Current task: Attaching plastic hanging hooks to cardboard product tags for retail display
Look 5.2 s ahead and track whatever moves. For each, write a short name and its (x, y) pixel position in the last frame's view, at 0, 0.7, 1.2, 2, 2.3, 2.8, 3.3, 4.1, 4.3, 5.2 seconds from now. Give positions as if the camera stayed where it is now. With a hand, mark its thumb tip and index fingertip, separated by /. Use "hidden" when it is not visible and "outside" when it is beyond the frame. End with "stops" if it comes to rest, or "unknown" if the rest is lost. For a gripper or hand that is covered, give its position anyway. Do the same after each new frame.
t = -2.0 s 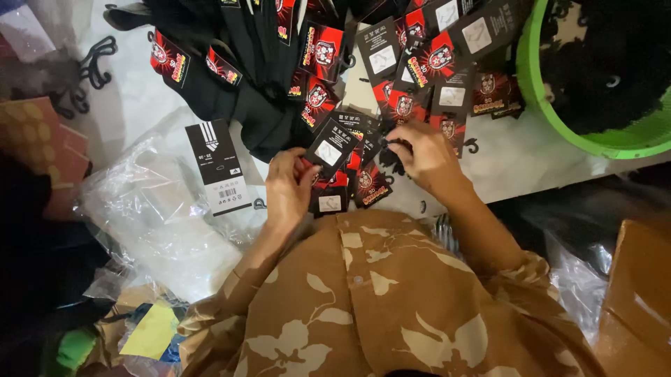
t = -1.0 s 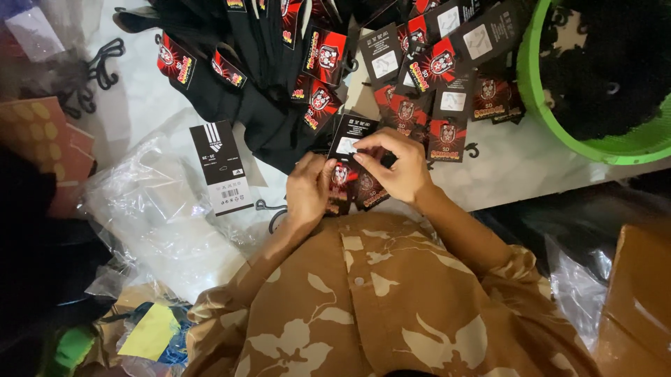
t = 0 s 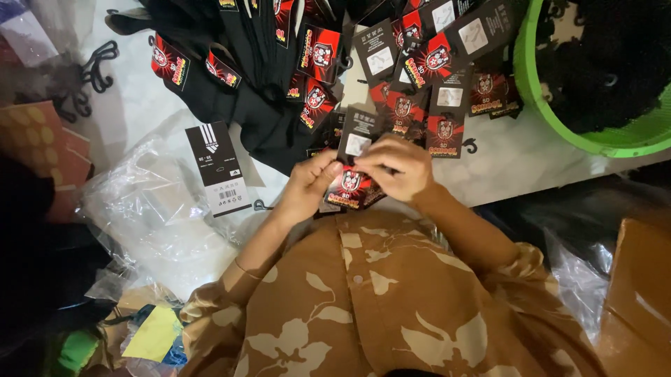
red and black cardboard tag: (353, 160) (441, 82) stops
red and black cardboard tag: hidden (330, 147) (350, 152) (400, 94) (415, 85) stops
red and black cardboard tag: hidden hidden hidden (346, 147) (344, 147) (342, 150) (337, 142) (349, 152) (350, 156) (370, 137)
small black plastic hook: hidden (386, 139) (348, 155) hidden hidden hidden hidden hidden hidden hidden
small black plastic hook: hidden hidden hidden hidden hidden (388, 152) (400, 140) (413, 121) (410, 123) hidden
left hand: (339, 165)/(351, 159) (325, 151)/(316, 149) (339, 160)/(346, 163) (326, 173)/(328, 144) (321, 200)/(346, 188) (350, 187)/(367, 182) (346, 184)/(358, 178) (357, 177)/(331, 137) (356, 181)/(332, 142) (353, 157)/(363, 142)
right hand: (361, 165)/(357, 162) (393, 142)/(390, 137) (354, 156)/(350, 152) (407, 101)/(429, 87) (382, 160)/(377, 138) (394, 159)/(395, 147) (402, 141)/(400, 134) (411, 133)/(412, 109) (411, 128)/(410, 118) (378, 142)/(373, 138)

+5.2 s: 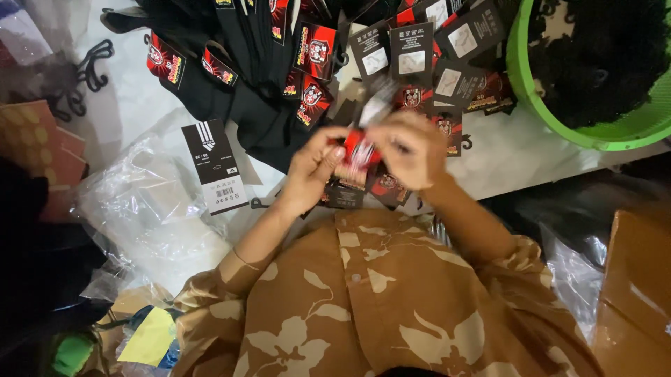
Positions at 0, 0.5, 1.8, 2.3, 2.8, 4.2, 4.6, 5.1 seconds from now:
red and black cardboard tag: (367, 131) (436, 66) (436, 66) (436, 66) (436, 66) hidden hidden hidden
red and black cardboard tag: hidden (336, 139) (356, 149) (360, 151) (363, 159) (451, 47) (451, 47) hidden
red and black cardboard tag: hidden hidden hidden (333, 146) (333, 146) (338, 142) (352, 153) (462, 31)
small black plastic hook: hidden (388, 148) (354, 148) (357, 151) hidden hidden hidden hidden
small black plastic hook: hidden hidden hidden hidden hidden (363, 136) (348, 150) hidden
left hand: (350, 152)/(360, 137) (328, 147)/(320, 143) (343, 155)/(356, 151) (356, 167)/(358, 151) (358, 167)/(364, 155) (333, 138)/(334, 141) (343, 151)/(354, 142) (335, 155)/(320, 127)
right hand: (374, 137)/(370, 133) (392, 157)/(386, 145) (365, 150)/(358, 143) (364, 151)/(364, 147) (361, 157)/(357, 158) (363, 142)/(361, 134) (350, 152)/(349, 149) (386, 167)/(379, 154)

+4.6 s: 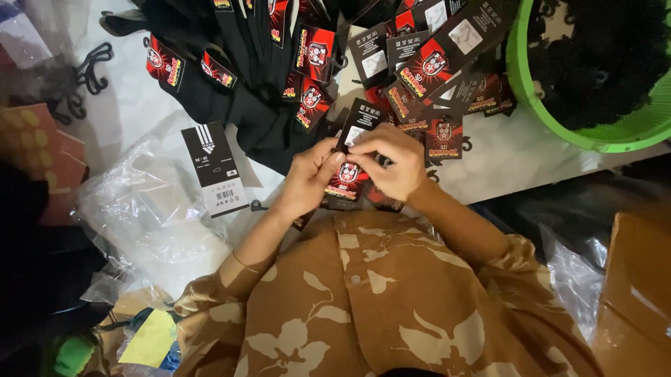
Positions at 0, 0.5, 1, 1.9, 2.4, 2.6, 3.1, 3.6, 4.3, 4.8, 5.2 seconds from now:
red and black cardboard tag: (351, 155) (461, 33) (461, 33) (461, 33) hidden hidden hidden hidden hidden hidden hidden
red and black cardboard tag: hidden (331, 145) (335, 141) (351, 148) (476, 40) stops
red and black cardboard tag: hidden hidden hidden hidden (343, 150) (337, 152) (329, 140) (345, 150) (354, 154) (363, 162) (391, 108)
small black plastic hook: hidden (385, 156) (374, 135) (344, 148) hidden hidden hidden hidden hidden hidden hidden
small black plastic hook: hidden hidden hidden hidden hidden (395, 158) (366, 145) (345, 147) hidden hidden hidden
left hand: (343, 153)/(353, 144) (335, 157)/(320, 129) (325, 136)/(320, 143) (338, 152)/(346, 141) (348, 179)/(332, 137) (344, 176)/(323, 139) (316, 133)/(311, 141) (332, 147)/(339, 165) (342, 156)/(351, 157) (340, 162)/(352, 169) (335, 142)/(341, 127)
right hand: (349, 154)/(348, 152) (385, 168)/(378, 156) (384, 146)/(380, 135) (355, 148)/(350, 148) (405, 123)/(400, 119) (404, 159)/(398, 155) (366, 157)/(377, 151) (351, 149)/(346, 146) (357, 149)/(358, 149) (354, 162)/(355, 167) (391, 111)/(399, 90)

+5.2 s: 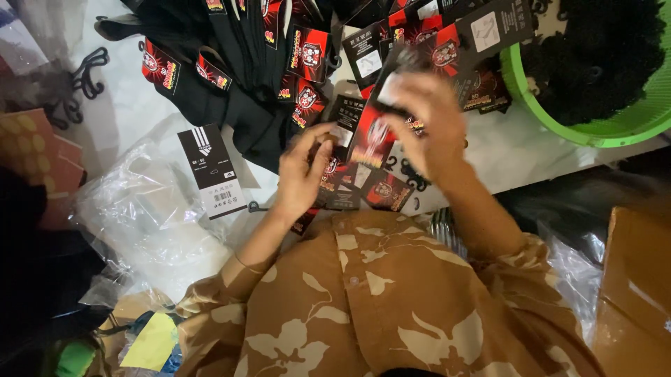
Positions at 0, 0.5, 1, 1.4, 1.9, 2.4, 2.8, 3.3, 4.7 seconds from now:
red and black cardboard tag: (385, 108) (434, 51) hidden hidden hidden hidden hidden hidden hidden
red and black cardboard tag: (335, 148) (333, 149) (328, 143) (325, 141) (341, 148) (383, 96) (409, 47) stops
red and black cardboard tag: hidden hidden hidden hidden hidden hidden (334, 141) (329, 143) (443, 36)
green plastic basket of hooks: (592, 53) (606, 51) (628, 40) stops
small black plastic hook: hidden hidden hidden (374, 148) (339, 148) hidden hidden hidden hidden
left hand: (330, 143)/(336, 128) (329, 158)/(315, 148) (323, 146)/(315, 150) (315, 147)/(318, 155) (329, 156)/(338, 158) (327, 142)/(329, 139) (334, 161)/(321, 136) (329, 147)/(316, 142) (341, 151)/(331, 139)
right hand: (384, 111)/(392, 89) (426, 64)/(452, 6) (395, 137)/(394, 140) (384, 159)/(378, 143) (347, 150)/(341, 142) (389, 104)/(392, 99) (375, 150)/(376, 138) (385, 138)/(375, 113) (422, 82)/(433, 64)

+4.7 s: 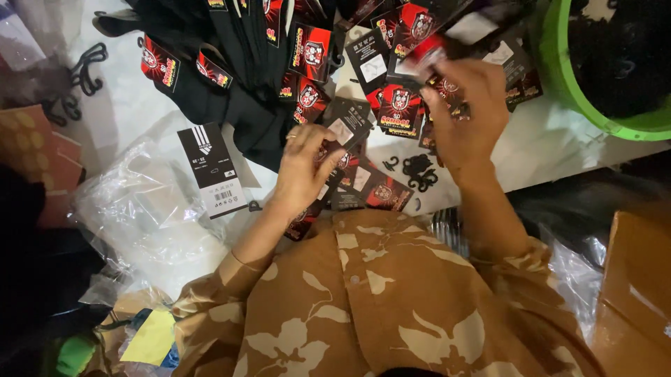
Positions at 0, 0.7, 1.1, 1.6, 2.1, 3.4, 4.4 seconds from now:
red and black cardboard tag: (451, 40) (425, 17) stops
red and black cardboard tag: (332, 142) (323, 146) (333, 154) (344, 152) (449, 48) (486, 81) (486, 81)
red and black cardboard tag: hidden hidden hidden hidden (340, 144) (327, 133) (476, 60)
small black plastic hook: hidden (375, 141) (343, 146) (345, 147) hidden hidden hidden
left hand: (343, 152)/(334, 140) (342, 166)/(311, 127) (332, 148)/(333, 161) (342, 155)/(348, 150) (320, 198)/(307, 164) (313, 127)/(317, 139) (326, 181)/(359, 170)
right hand: (428, 84)/(438, 66) (375, 145)/(376, 138) (346, 148)/(344, 136) (352, 144)/(346, 141) (417, 85)/(422, 84) (355, 140)/(352, 126) (424, 179)/(426, 150)

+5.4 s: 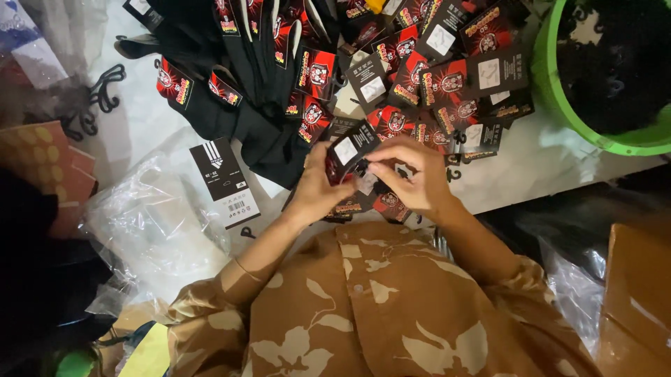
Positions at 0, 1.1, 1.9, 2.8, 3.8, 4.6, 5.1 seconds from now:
red and black cardboard tag: (339, 159) (357, 163) (435, 122) (435, 122) hidden hidden hidden
red and black cardboard tag: hidden (334, 156) (335, 160) (359, 162) (460, 84) stops
red and black cardboard tag: (377, 192) (377, 192) (377, 192) hidden (356, 172) (344, 159) (347, 163)
small black plastic hook: hidden hidden hidden hidden (390, 167) (356, 158) (350, 162)
left hand: (358, 184)/(342, 150) (352, 174)/(354, 168) (336, 170)/(321, 148) (346, 165)/(358, 165) (344, 167)/(335, 159) (335, 165)/(340, 164) (339, 166)/(348, 174)
right hand: (372, 170)/(367, 158) (361, 159)/(358, 158) (389, 173)/(383, 165) (361, 163)/(352, 160) (388, 163)/(389, 159) (366, 166)/(358, 153) (362, 164)/(349, 148)

